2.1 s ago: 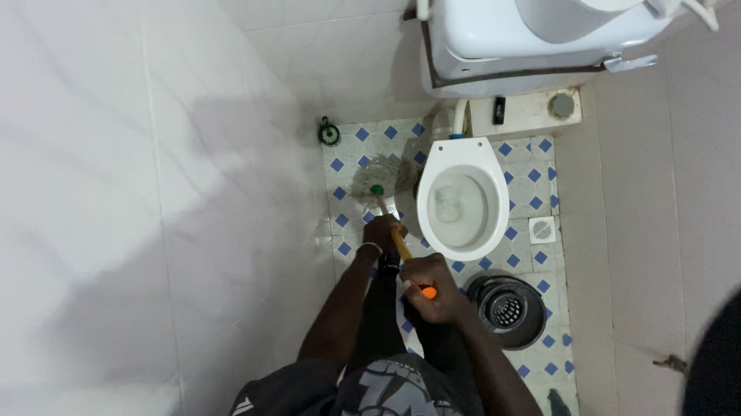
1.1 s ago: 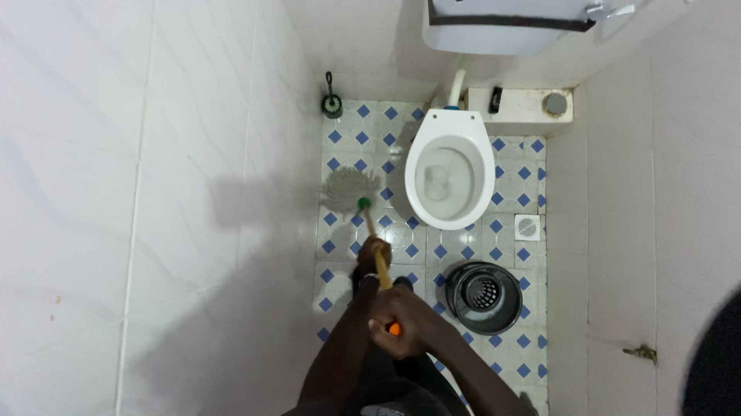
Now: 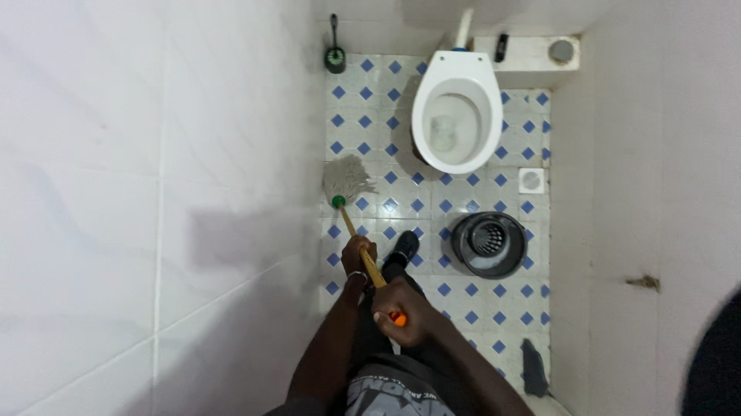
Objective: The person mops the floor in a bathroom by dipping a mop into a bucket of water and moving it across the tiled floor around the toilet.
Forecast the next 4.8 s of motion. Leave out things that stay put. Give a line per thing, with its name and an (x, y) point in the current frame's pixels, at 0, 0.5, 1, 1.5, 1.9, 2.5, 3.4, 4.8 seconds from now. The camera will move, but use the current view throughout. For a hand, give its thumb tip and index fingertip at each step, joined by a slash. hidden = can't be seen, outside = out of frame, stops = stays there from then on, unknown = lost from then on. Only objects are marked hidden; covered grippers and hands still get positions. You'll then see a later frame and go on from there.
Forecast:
string mop with yellow handle and orange tip: (353, 235) (412, 232) (520, 200) (584, 171) (573, 117) (577, 87) (591, 114) (655, 150)
left hand: (371, 241)/(367, 244) (416, 232)/(415, 234) (499, 207)/(502, 216) (559, 191)/(561, 194) (541, 150)/(543, 148) (539, 119)/(536, 117) (564, 160)/(561, 155) (654, 151)/(630, 166)
right hand: (380, 317)/(398, 318) (438, 316)/(460, 317) (574, 271)/(593, 281) (650, 239)/(668, 249) (656, 187)/(672, 191) (682, 128)/(700, 132) (703, 152)/(702, 165) (724, 240)/(703, 231)

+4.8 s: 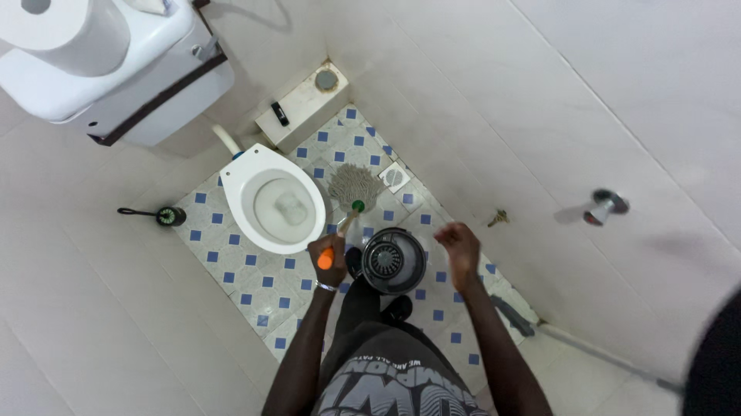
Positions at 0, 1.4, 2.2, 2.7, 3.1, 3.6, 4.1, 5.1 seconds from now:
string mop with yellow handle and orange tip: (344, 228) (361, 279) (312, 205) (268, 229) (225, 290) (88, 346) outside (37, 198)
left hand: (340, 233)/(338, 252) (333, 264)/(334, 281) (304, 188)/(299, 200) (244, 224)/(246, 245) (179, 291)/(182, 314) (24, 347)/(37, 364) outside (23, 180)/(27, 184)
right hand: (459, 234)/(445, 233) (507, 341)/(500, 348) (377, 235)/(374, 238) (296, 245)/(295, 222) (269, 284)/(269, 275) (174, 323)/(171, 315) (35, 272)/(35, 264) (73, 205)/(78, 197)

